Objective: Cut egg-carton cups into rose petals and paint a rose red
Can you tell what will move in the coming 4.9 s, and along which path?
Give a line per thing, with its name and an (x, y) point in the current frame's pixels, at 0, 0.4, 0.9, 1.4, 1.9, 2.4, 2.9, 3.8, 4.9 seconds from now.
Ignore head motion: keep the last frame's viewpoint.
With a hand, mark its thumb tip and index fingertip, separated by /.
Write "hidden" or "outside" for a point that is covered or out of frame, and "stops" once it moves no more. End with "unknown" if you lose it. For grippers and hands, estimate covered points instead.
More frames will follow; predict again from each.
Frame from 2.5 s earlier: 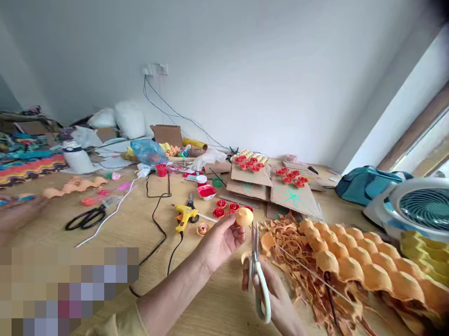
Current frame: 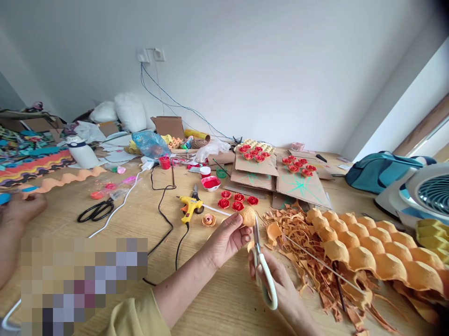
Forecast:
white-handled scissors: (260, 258) (263, 257) (267, 257) (270, 258) (269, 258) (271, 259) stops
orange egg-carton cup: (248, 216) (254, 222) (259, 226) stops
left hand: (243, 217)/(246, 217) (248, 223)/(250, 223) (254, 227)/(258, 231) (257, 228)/(261, 232) (256, 228)/(260, 225) (256, 228)/(261, 230) (258, 228)/(260, 223) (256, 227)/(260, 222) (258, 230)/(263, 221)
right hand: (255, 264)/(250, 270) (257, 261)/(251, 260) (259, 261)/(252, 246) (263, 261)/(257, 259) (263, 262)/(260, 262) (264, 264)/(262, 267) (264, 263)/(260, 263) (265, 264)/(262, 268) (266, 265)/(267, 273)

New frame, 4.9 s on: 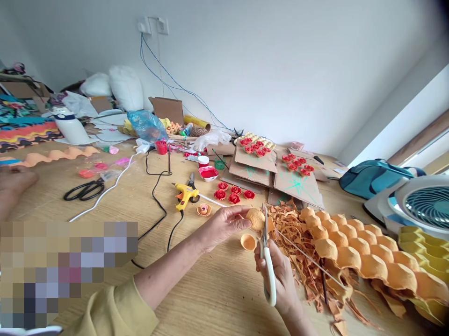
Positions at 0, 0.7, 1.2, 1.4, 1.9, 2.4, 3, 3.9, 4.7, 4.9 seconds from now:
white-handled scissors: (266, 252) (265, 250) (266, 251) (266, 251) (266, 252) (265, 250) (246, 254) stops
orange egg-carton cup: (255, 219) (254, 215) (255, 218) (254, 216) (256, 213) (250, 211) (231, 211) stops
left hand: (256, 223)/(261, 214) (251, 217)/(253, 207) (253, 222)/(256, 210) (253, 221)/(258, 208) (256, 219)/(257, 203) (246, 211)/(246, 203) (227, 207)/(223, 209) (230, 215)/(229, 205) (225, 211)/(231, 215) (227, 213)/(232, 217)
right hand: (259, 257)/(258, 264) (256, 255)/(255, 262) (259, 256)/(259, 264) (258, 257)/(259, 267) (258, 259)/(258, 272) (259, 255)/(254, 267) (245, 259)/(238, 274) (250, 261)/(238, 271) (239, 261)/(238, 270) (237, 261)/(239, 271)

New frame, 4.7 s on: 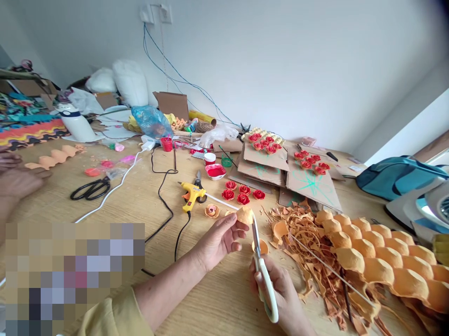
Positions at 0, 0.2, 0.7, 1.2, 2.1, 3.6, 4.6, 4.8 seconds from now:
white-handled scissors: (260, 262) (258, 263) (263, 261) (265, 263) (268, 267) (267, 271) (263, 261) (259, 262)
orange egg-carton cup: (246, 216) (246, 215) (247, 219) (254, 225) (254, 236) (250, 235) (246, 223) (243, 218)
left hand: (238, 216)/(243, 219) (240, 219)/(244, 222) (246, 229)/(243, 227) (254, 238)/(250, 241) (248, 243)/(247, 244) (243, 242)/(246, 239) (241, 223)/(245, 226) (238, 218)/(239, 219)
right hand: (253, 272)/(251, 280) (250, 270)/(252, 280) (257, 268)/(249, 276) (263, 271)/(252, 288) (268, 283)/(248, 277) (266, 288)/(254, 293) (264, 271)/(248, 278) (259, 274)/(245, 283)

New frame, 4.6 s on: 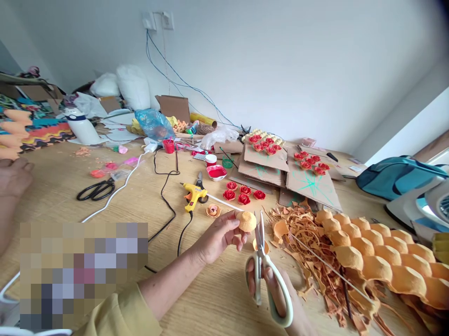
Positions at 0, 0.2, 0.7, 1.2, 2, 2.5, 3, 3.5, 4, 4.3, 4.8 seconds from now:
white-handled scissors: (263, 259) (260, 260) (260, 258) (260, 258) (258, 269) (260, 263) (259, 263) (258, 264) (265, 256) (266, 254) (258, 257)
orange egg-carton cup: (247, 221) (244, 216) (248, 216) (252, 222) (242, 232) (244, 232) (244, 232) (239, 231) (242, 225) (242, 213) (247, 217)
left hand: (242, 221)/(245, 224) (239, 217)/(240, 218) (250, 227)/(245, 231) (248, 233)/(245, 236) (237, 227)/(239, 231) (239, 229)/(242, 231) (239, 227)/(242, 231) (236, 225)/(239, 227) (236, 220)/(239, 220) (236, 217)/(235, 215) (245, 226)/(244, 223)
right hand: (264, 268)/(249, 275) (259, 270)/(247, 280) (258, 267)/(245, 272) (260, 267)/(245, 273) (259, 284)/(244, 290) (258, 276)/(246, 284) (257, 275)/(249, 286) (255, 277)/(252, 291) (262, 261)/(255, 278) (265, 259)/(251, 268) (256, 263)/(245, 273)

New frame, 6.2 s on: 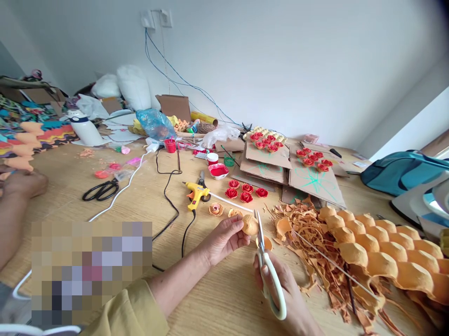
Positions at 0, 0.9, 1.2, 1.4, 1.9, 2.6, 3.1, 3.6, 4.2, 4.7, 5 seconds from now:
white-handled scissors: (265, 258) (272, 281) (286, 279) (285, 280) (288, 278) (284, 261) (283, 264) (277, 262) (272, 265) (278, 264) (277, 261)
orange egg-carton cup: (250, 225) (255, 248) (260, 263) (262, 275) (258, 264) (255, 251) (255, 249) (255, 247) (256, 253) stops
left hand: (246, 223)/(246, 224) (248, 244)/(251, 247) (261, 269)/(258, 264) (267, 290)/(260, 278) (262, 268)/(256, 267) (259, 254)/(252, 258) (259, 250)/(252, 253) (260, 251)/(253, 255) (261, 257)/(256, 258) (262, 261)/(255, 261) (262, 264)/(255, 263)
right hand: (259, 264)/(260, 281) (264, 288)/(263, 303) (273, 282)/(272, 291) (273, 281)/(276, 294) (276, 280)/(275, 280) (281, 273)/(277, 264) (282, 278)/(280, 272) (279, 275)/(278, 265) (275, 278)/(274, 268) (279, 278)/(279, 263) (277, 277)/(278, 261)

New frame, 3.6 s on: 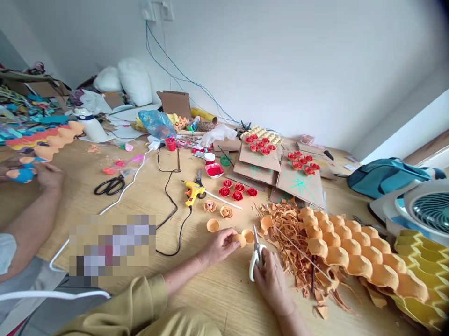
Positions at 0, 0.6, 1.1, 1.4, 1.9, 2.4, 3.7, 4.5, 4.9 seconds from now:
white-handled scissors: (256, 252) (253, 255) (258, 254) (258, 252) (258, 248) (259, 247) (256, 266) (247, 266) (247, 266)
orange egg-carton cup: (239, 240) (239, 244) (240, 245) (239, 247) (239, 249) (240, 247) (237, 219) (236, 222) (236, 225)
left hand: (242, 243)/(237, 246) (243, 248)/(239, 249) (244, 251)/(238, 251) (243, 253)/(238, 252) (243, 255)/(240, 251) (243, 254)/(239, 252) (232, 219)/(232, 219) (230, 224)/(229, 224) (230, 226)/(230, 226)
right hand: (257, 262)/(257, 255) (254, 264)/(254, 257) (257, 264)/(259, 253) (256, 263)/(258, 251) (257, 261)/(259, 249) (257, 260)/(259, 249) (250, 274)/(251, 282) (242, 275)/(241, 283) (242, 276)/(239, 284)

